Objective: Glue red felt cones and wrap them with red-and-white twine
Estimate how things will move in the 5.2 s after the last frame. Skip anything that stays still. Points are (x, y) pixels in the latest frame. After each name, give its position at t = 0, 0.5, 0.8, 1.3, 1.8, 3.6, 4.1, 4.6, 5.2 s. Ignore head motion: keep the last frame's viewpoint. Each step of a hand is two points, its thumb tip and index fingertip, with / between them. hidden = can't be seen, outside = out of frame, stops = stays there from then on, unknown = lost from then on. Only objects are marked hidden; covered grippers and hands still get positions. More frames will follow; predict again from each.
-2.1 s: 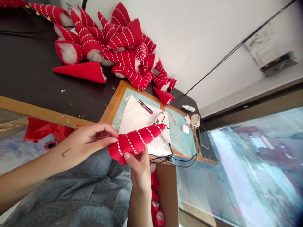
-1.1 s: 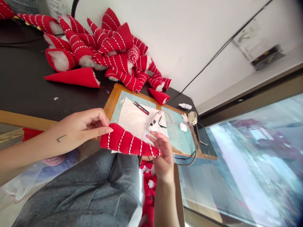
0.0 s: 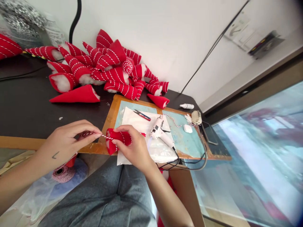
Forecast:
red and black thread snips: (143, 115) (140, 114) (141, 109) (95, 148) (97, 140) hidden (205, 111) (167, 112) (137, 116)
red-and-white twine: (104, 136) (100, 129) (99, 128) (98, 130) (98, 133) hidden hidden (80, 191) (90, 218)
left hand: (100, 134)/(99, 137) (99, 129)/(100, 130) (97, 128)/(98, 130) (96, 129)/(95, 132) (96, 132)/(95, 136) unknown
right hand: (113, 139)/(115, 130) (146, 116)/(144, 117) (148, 114)/(144, 113) (95, 146)/(86, 159) (98, 138)/(90, 149) (143, 107)/(146, 108) (196, 112)/(196, 114) (164, 113)/(166, 113) (108, 124)/(108, 124)

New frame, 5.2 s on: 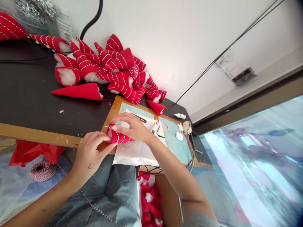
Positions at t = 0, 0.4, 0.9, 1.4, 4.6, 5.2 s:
red felt cone wrapped with twine: (119, 136) (123, 143) (121, 154) (124, 153) hidden hidden
white hot glue gun: (157, 131) (157, 131) (157, 131) (157, 131) (151, 171) (158, 135)
left hand: (114, 141)/(111, 142) (110, 143)/(106, 146) (106, 147)/(102, 149) (120, 137)/(119, 135) unknown
right hand: (112, 123)/(111, 123) (111, 122)/(112, 123) (116, 129)/(120, 130) (118, 130)/(123, 130) (147, 171)/(149, 176) (151, 137)/(152, 129)

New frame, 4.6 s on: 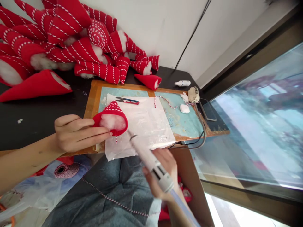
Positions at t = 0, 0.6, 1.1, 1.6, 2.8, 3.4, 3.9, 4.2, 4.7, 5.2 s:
red felt cone wrapped with twine: hidden hidden (104, 112) (104, 111) (108, 112) (109, 112) (109, 112) (109, 111) (109, 106) (108, 154)
white hot glue gun: (151, 163) (152, 115) (156, 115) stops
right hand: (145, 164)/(149, 169) (145, 121)/(143, 111) (111, 133)/(107, 136) (111, 123)/(110, 123) (120, 124)/(112, 124) (121, 126)/(113, 125) (120, 125)/(111, 122) (118, 124)/(112, 119) (107, 115)/(109, 106) (100, 133)/(135, 94)

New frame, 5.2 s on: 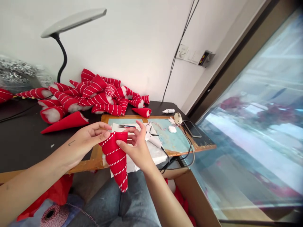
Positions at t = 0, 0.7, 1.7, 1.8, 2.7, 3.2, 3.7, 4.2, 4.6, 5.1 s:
red felt cone wrapped with twine: (116, 158) (113, 150) (117, 144) (117, 144) (117, 151) (119, 167) (118, 165) (118, 164) (117, 163) (116, 160)
white hot glue gun: (151, 136) (151, 136) (151, 136) (151, 136) (148, 134) (152, 161) (136, 178) (134, 180) (135, 177) (133, 179)
left hand: (113, 133)/(109, 130) (116, 130)/(111, 125) (106, 140)/(107, 141) (107, 140)/(108, 141) (109, 137)/(108, 138) (110, 143)/(109, 145) (113, 146)/(111, 146) (113, 144)/(112, 147) (113, 145)/(111, 145) (115, 143)/(113, 148)
right hand: (113, 143)/(132, 121) (112, 151)/(121, 134) (117, 150)/(125, 136) (117, 151)/(125, 137) (152, 145)/(151, 133) (144, 164)/(143, 163) (126, 181)/(135, 187) (127, 183)/(136, 187) (131, 178)/(136, 184) (128, 182)/(135, 185)

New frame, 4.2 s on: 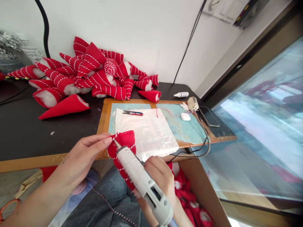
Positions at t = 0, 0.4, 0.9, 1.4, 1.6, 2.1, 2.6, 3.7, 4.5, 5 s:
red felt cone wrapped with twine: (123, 154) (123, 153) (121, 150) (109, 136) (102, 129) (106, 107) (140, 89) stops
plain red felt cone: (67, 106) (67, 106) (67, 106) (67, 106) (67, 106) (67, 106) (67, 106) (67, 106) (66, 104) (72, 119)
white hot glue gun: (142, 181) (144, 179) (141, 180) (160, 119) (160, 120) (162, 123) stops
left hand: (115, 138)/(114, 138) (115, 138)/(114, 136) (117, 136)/(116, 140) (93, 125)/(85, 119) (89, 127)/(82, 119) (95, 89)/(85, 88) (129, 108)/(128, 109) (117, 143)/(116, 149) (71, 104)/(60, 99) unknown
right hand: (133, 187)/(145, 188) (138, 182)/(145, 186) (134, 187)/(143, 185) (164, 126)/(163, 123) (161, 127)/(163, 123) (174, 145)/(173, 141) (179, 160)/(175, 158) (114, 147)/(116, 146) (128, 148)/(124, 154) (130, 145)/(128, 148)

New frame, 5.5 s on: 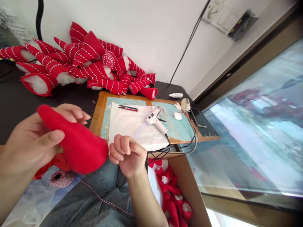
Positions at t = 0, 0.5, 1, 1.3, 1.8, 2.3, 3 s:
plain red felt cone: (76, 129) (92, 167) (94, 171) (95, 170) (94, 166) (91, 165) (92, 163)
white hot glue gun: (155, 119) (155, 119) (155, 119) (155, 119) (154, 118) (149, 131) (131, 172)
right hand: (123, 149)/(129, 154) (127, 148)/(130, 146) (127, 146)/(130, 146) (133, 144)/(134, 148) (157, 128)/(159, 118) unknown

